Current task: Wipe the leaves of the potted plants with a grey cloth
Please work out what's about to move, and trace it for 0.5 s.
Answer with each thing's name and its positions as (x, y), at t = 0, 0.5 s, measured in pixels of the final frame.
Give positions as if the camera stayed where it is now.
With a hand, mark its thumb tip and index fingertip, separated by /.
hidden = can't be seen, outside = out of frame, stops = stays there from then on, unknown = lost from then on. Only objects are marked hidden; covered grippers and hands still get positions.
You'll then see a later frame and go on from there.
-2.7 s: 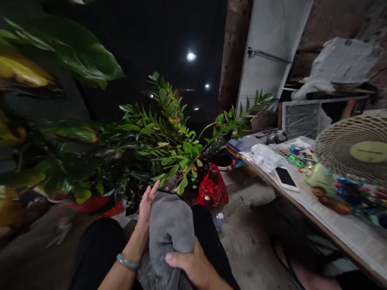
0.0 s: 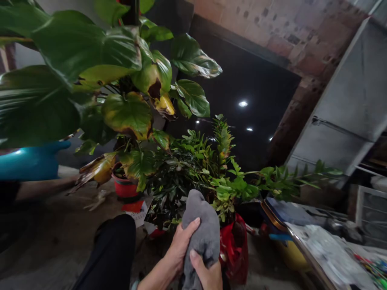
grey cleaning cloth: (202, 235) (196, 218)
left hand: (200, 216)/(196, 219) (175, 203)/(177, 211)
right hand: (195, 247)/(201, 244) (197, 214)/(208, 216)

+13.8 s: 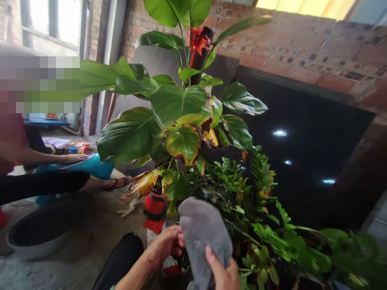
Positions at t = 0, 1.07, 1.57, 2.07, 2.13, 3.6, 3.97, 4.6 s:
grey cleaning cloth: (204, 240) (184, 240) (190, 240) (240, 239) (221, 250) (216, 230) (181, 249) (182, 251)
right hand: (210, 244)/(214, 251) (193, 242)/(191, 247) (196, 233)/(192, 235) (233, 240)/(225, 241) (228, 247)/(221, 248) (224, 225)/(207, 235) (193, 242)/(186, 243) (187, 258)/(188, 259)

